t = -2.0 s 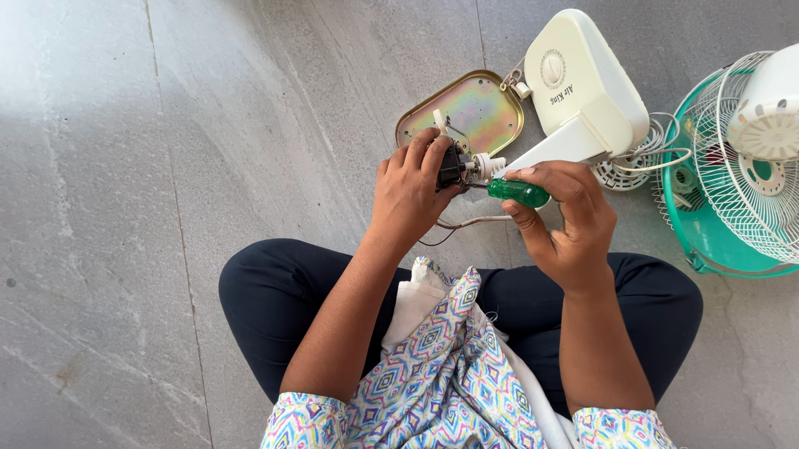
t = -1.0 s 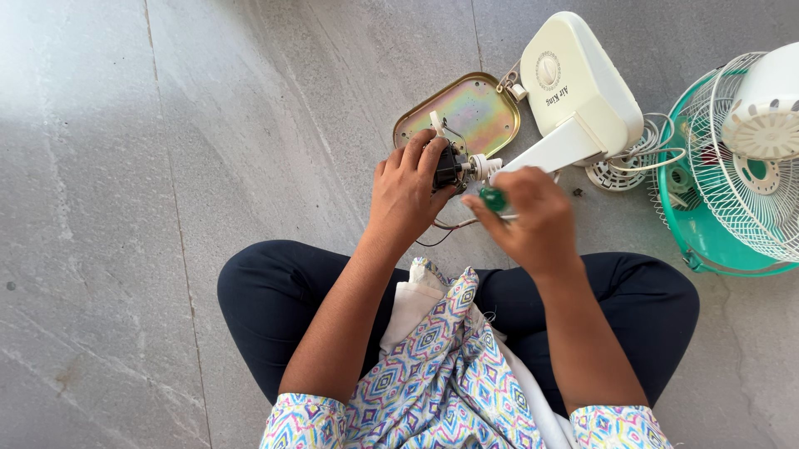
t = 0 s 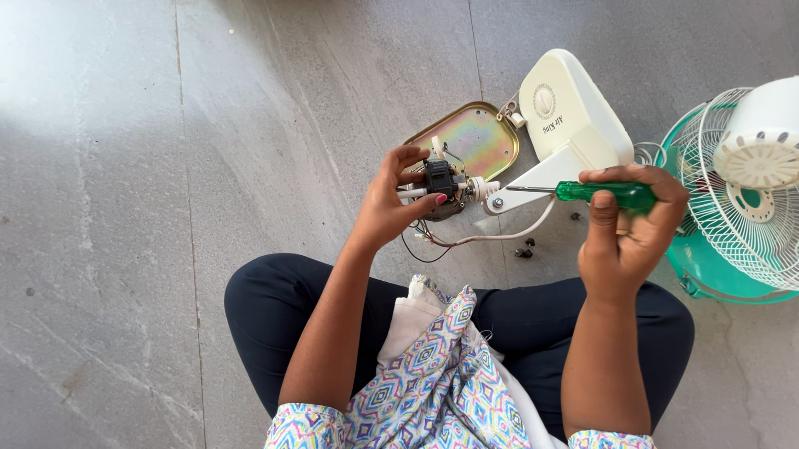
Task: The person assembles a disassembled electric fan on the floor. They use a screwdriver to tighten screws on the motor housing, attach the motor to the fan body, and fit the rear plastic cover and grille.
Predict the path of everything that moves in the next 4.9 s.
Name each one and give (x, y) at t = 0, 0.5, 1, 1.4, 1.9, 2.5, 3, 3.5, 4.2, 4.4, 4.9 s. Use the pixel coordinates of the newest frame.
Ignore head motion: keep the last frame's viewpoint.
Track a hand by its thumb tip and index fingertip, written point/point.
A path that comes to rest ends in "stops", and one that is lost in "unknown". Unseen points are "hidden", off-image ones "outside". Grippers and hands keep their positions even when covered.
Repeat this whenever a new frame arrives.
green-handled screwdriver: (577, 191) (634, 188) (661, 169) (635, 170) (629, 174) (629, 178) (625, 179) (620, 181) (608, 185) (630, 188) (605, 225)
fan motor with black gearbox: (437, 185) (447, 189) (456, 216) (462, 234) (456, 238) (466, 259) (468, 262) (458, 257) (447, 247) (446, 248) (457, 264)
cream Air King fan base with arm: (571, 125) (571, 125) (582, 127) (576, 124) (573, 128) (574, 134) (573, 138) (573, 138) (569, 137) (570, 141) (578, 145)
small white plastic crank disc: (437, 146) (437, 146) (437, 146) (437, 146) (438, 169) (443, 184) (447, 194) (443, 192) (438, 185) (437, 187) (440, 201)
left hand: (442, 200)/(419, 152) (453, 217)/(427, 155) (452, 231)/(432, 180) (459, 253)/(441, 202) (469, 260)/(402, 211) (450, 238)/(415, 244) (485, 271)/(445, 257) (475, 270)/(439, 246) (463, 266)/(429, 236) (454, 270)/(420, 238) (429, 195)/(419, 183)
right hand: (597, 195)/(629, 181) (610, 183)/(640, 164) (626, 162)/(663, 146) (599, 163)/(645, 140) (601, 162)/(637, 154) (602, 165)/(640, 157) (600, 167)/(636, 160) (597, 170)/(633, 162) (590, 178)/(628, 158) (616, 178)/(657, 157) (700, 178)/(658, 197)

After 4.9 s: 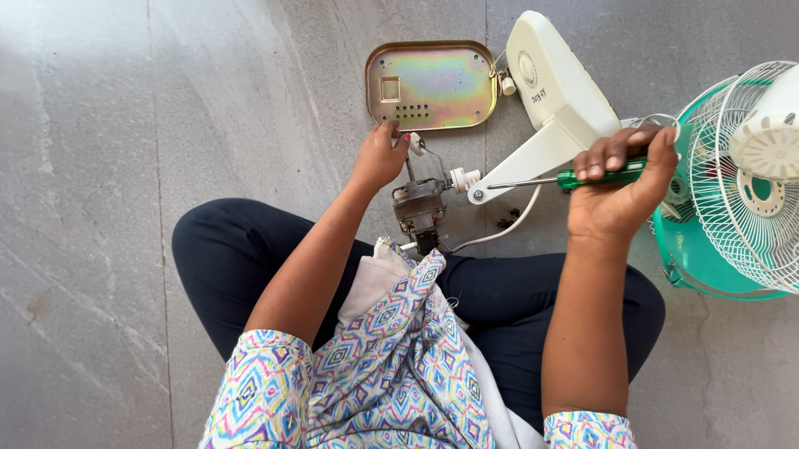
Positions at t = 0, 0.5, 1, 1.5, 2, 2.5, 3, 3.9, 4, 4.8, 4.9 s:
green-handled screwdriver: (571, 178) (561, 156) (543, 170) (499, 169) (492, 168) (492, 166) (491, 167) (468, 183) (469, 183) (468, 193) (470, 191)
small white plastic crank disc: (416, 143) (447, 134) (426, 166) (414, 162) (413, 160) (412, 159) (412, 158) (402, 155) stops
left hand: (406, 136)/(397, 122) (453, 146)/(444, 119) (424, 183)/(430, 151) (414, 179)/(420, 149) (414, 176)/(420, 147) (414, 175)/(419, 147) (413, 174)/(418, 146) (395, 140)/(413, 141) (398, 139)/(414, 139) stops
right hand: (677, 132)/(631, 152) (671, 136)/(618, 154) (667, 139)/(608, 170) (593, 140)/(553, 173) (585, 144)/(544, 174) (586, 142)/(545, 174) (584, 144)/(544, 174) (469, 182)/(492, 187) (468, 186)/(489, 187) (473, 200)/(487, 195) (476, 202)/(487, 192)

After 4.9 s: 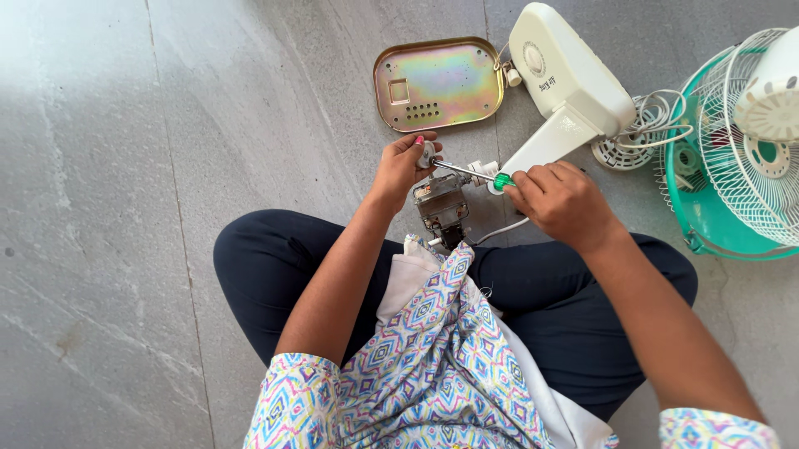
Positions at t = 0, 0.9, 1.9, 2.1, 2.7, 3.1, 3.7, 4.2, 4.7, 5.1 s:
green-handled screwdriver: (502, 181) (486, 196) (486, 194) (486, 192) (485, 196) (484, 196) (483, 202) stops
right hand: (509, 191)/(519, 180) (489, 192)/(493, 222) (478, 200)/(498, 211) (481, 202)/(506, 204) (478, 199)/(495, 222) (477, 199)/(493, 226) (475, 208)/(498, 218) (475, 209)/(500, 217) (467, 205)/(481, 232) (473, 213)/(498, 217)

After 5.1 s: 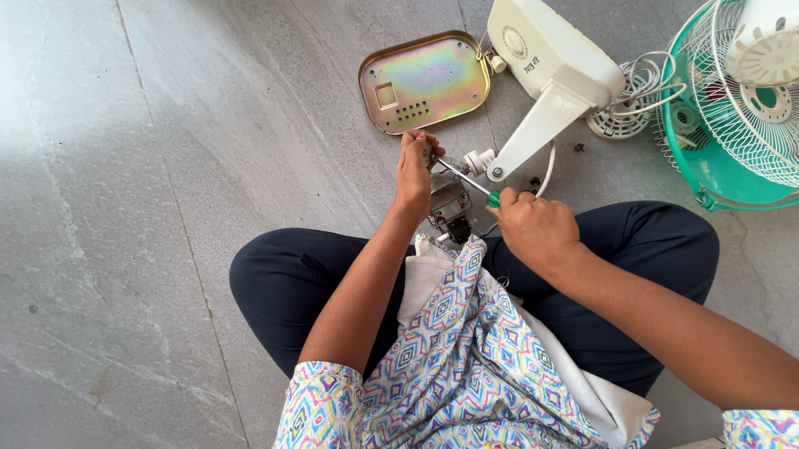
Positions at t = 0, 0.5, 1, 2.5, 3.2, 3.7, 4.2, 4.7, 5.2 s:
green-handled screwdriver: (494, 198) (503, 193) (531, 164) (529, 171) (552, 159) (620, 169) (628, 168) (586, 171) (585, 187)
fan motor with black gearbox: (448, 203) (448, 203) (448, 203) (448, 203) (448, 203) (448, 203) (452, 185) stops
small white plastic crank disc: (427, 153) (435, 149) (424, 154) (446, 126) (464, 139) (484, 211) (497, 216) stops
left hand: (420, 138)/(428, 142) (423, 135)/(435, 125) (439, 139)/(428, 144) (452, 145)/(438, 115) (478, 148)/(465, 124) (503, 224)/(490, 187) (502, 222)/(497, 187) (483, 216)/(419, 176) (478, 201)/(430, 179)
right hand: (490, 209)/(516, 209) (510, 191)/(509, 219) (528, 174)/(540, 186) (527, 182)/(542, 183) (549, 173)/(562, 164) (630, 190)/(632, 168) (635, 192)/(634, 183) (605, 191)/(603, 183) (605, 183)/(599, 166)

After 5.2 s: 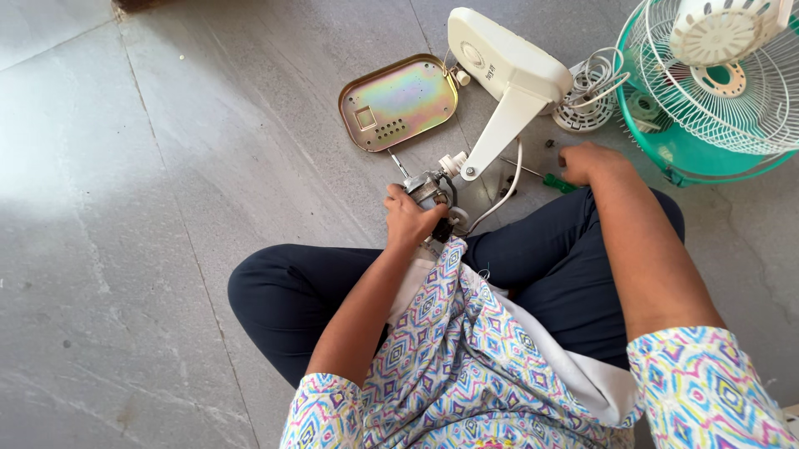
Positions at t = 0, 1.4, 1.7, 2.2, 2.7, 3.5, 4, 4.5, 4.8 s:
fan motor with black gearbox: (428, 200) (435, 162) (430, 148) (414, 134) (418, 146) (429, 170) (436, 177) (436, 179) (439, 171)
cream Air King fan base with arm: (507, 71) (518, 53) (520, 47) (518, 50) (530, 52) stops
small white plastic crank disc: (458, 218) hidden hidden hidden hidden hidden hidden hidden (482, 182)
left hand: (445, 206)/(400, 191) (410, 134)/(409, 179) (396, 122)/(389, 128) (428, 150)/(403, 112) (435, 157)/(408, 121) (449, 170)/(416, 131) (454, 182)/(425, 140) stops
right hand: (570, 177)/(563, 162) (435, 193)/(438, 139) (428, 181)/(433, 127) (463, 151)/(467, 126) (447, 183)/(449, 169) (464, 207)/(463, 195) (479, 212)/(477, 198) (480, 213)/(473, 197) (471, 204)/(471, 172)

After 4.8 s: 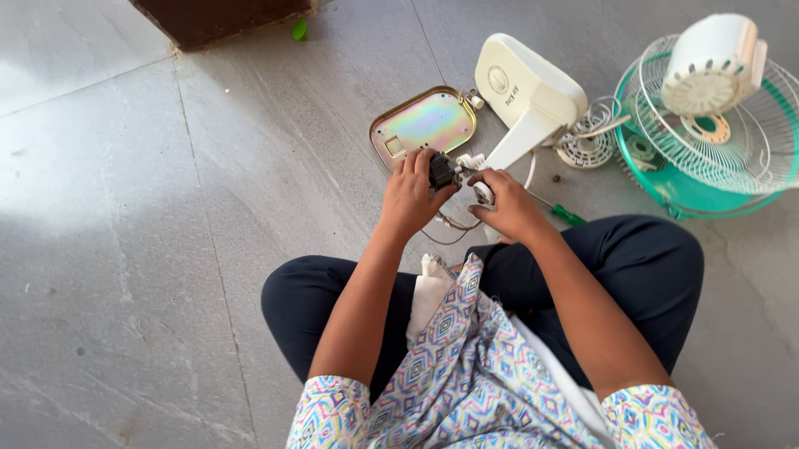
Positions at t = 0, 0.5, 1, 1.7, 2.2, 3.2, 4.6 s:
fan motor with black gearbox: (441, 172) (438, 158) (436, 147) (430, 147) (424, 143) (428, 152) (443, 142)
cream Air King fan base with arm: (529, 91) (529, 91) (529, 91) (529, 91) (529, 91) (529, 91) (533, 109)
small white plastic crank disc: (482, 191) (468, 132) (449, 127) (473, 118) (464, 128) (464, 116) hidden
left hand: (454, 190)/(432, 150) (451, 177)/(429, 137) (451, 168)/(426, 123) (446, 165)/(420, 128) (438, 157)/(404, 128) (402, 150)/(395, 149) (434, 150)/(413, 117)
right hand: (471, 211)/(472, 182) (464, 148)/(459, 129) (449, 142)/(444, 113) (466, 129)/(472, 120) (456, 147)/(465, 121) (458, 127)/(459, 114) (471, 137)/(468, 135)

